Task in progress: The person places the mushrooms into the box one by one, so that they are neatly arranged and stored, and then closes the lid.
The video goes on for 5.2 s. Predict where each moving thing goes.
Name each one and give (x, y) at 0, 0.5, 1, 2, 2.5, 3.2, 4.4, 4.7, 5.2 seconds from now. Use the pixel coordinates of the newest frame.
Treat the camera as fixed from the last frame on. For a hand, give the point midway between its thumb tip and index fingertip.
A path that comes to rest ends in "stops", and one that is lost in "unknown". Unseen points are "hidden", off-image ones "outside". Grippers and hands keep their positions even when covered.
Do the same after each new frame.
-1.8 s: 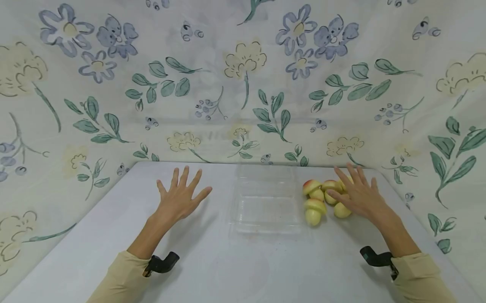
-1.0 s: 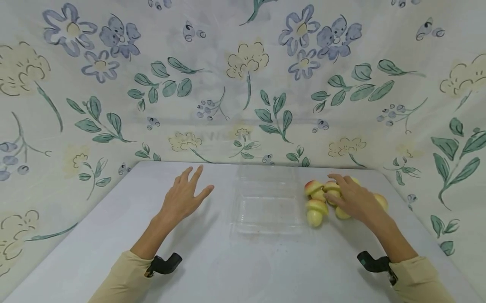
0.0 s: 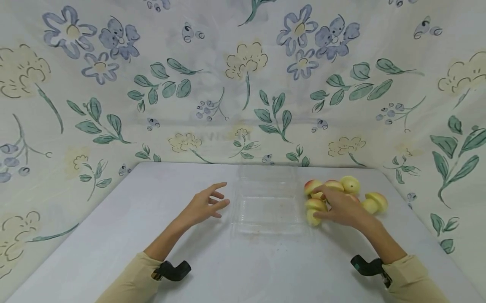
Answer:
yellow toy mushroom with reddish cap: (315, 211) (315, 211) (315, 210) (318, 206) (319, 203) (320, 200) (309, 189) (305, 187) (296, 185)
left hand: (216, 192) (218, 197) (221, 200) stops
right hand: (300, 203) (299, 209) (299, 209) (301, 205) (302, 203) (303, 200) (292, 188) (287, 187) (279, 185)

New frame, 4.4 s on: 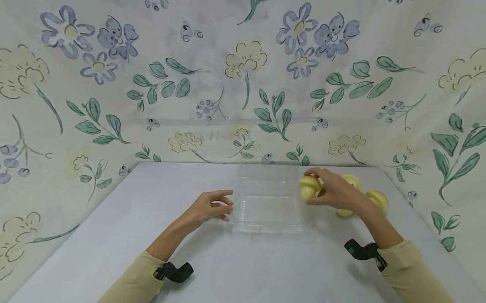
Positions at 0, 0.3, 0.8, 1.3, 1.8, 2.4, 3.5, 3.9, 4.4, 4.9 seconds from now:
yellow toy mushroom with reddish cap: (309, 188) (305, 186) (296, 184) (287, 182) (279, 180) (260, 189) (251, 198) stops
right hand: (292, 188) (288, 186) (279, 184) (271, 182) (262, 181) (253, 185) (242, 203) (241, 204) (251, 199) (282, 189)

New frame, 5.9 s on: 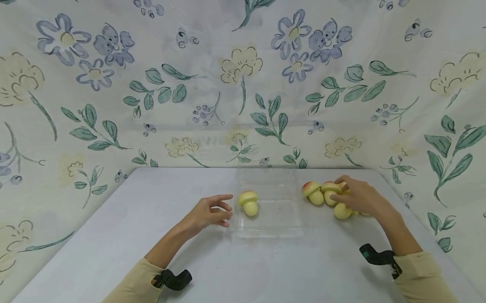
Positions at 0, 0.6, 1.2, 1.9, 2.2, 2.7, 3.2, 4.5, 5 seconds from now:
yellow toy mushroom with reddish cap: (345, 209) (346, 207) (344, 207) (344, 207) (344, 207) (343, 205) (344, 200) (332, 190) (328, 188)
right hand: (318, 190) (325, 197) (324, 204) (325, 206) (325, 206) (324, 204) (324, 198) (316, 189) (309, 186)

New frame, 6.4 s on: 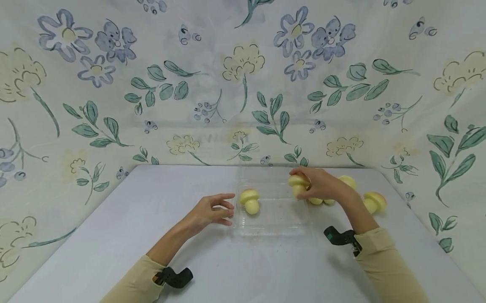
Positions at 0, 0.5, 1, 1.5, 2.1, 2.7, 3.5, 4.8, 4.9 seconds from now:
yellow toy mushroom with reddish cap: (299, 185) (293, 186) (284, 187) (275, 189) (270, 194) (270, 198) stops
right hand: (282, 185) (275, 185) (267, 187) (257, 189) (252, 193) (253, 196) (256, 197) (288, 188) (291, 189)

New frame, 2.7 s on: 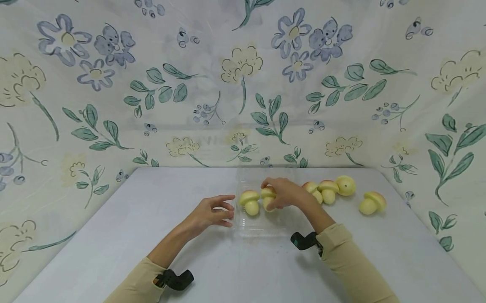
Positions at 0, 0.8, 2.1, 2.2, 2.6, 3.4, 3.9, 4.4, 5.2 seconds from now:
right hand: (252, 197) (255, 198) (287, 188) (290, 189) (301, 189) (315, 187) (326, 188) (338, 188) (352, 197)

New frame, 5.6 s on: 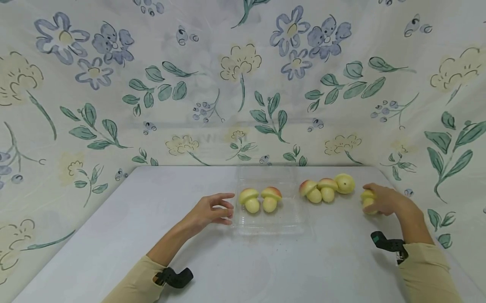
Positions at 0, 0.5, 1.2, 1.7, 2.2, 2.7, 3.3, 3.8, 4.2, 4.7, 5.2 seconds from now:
yellow toy mushroom with reddish cap: (371, 201) (370, 201) (368, 197) (365, 193) (362, 191) (357, 189) (348, 187) (330, 190) (319, 192) (308, 194) (294, 193)
right hand: (351, 198) (351, 199) (349, 196) (345, 192) (340, 188) (335, 187) (326, 186) (310, 190) (301, 191) (289, 193) (275, 192)

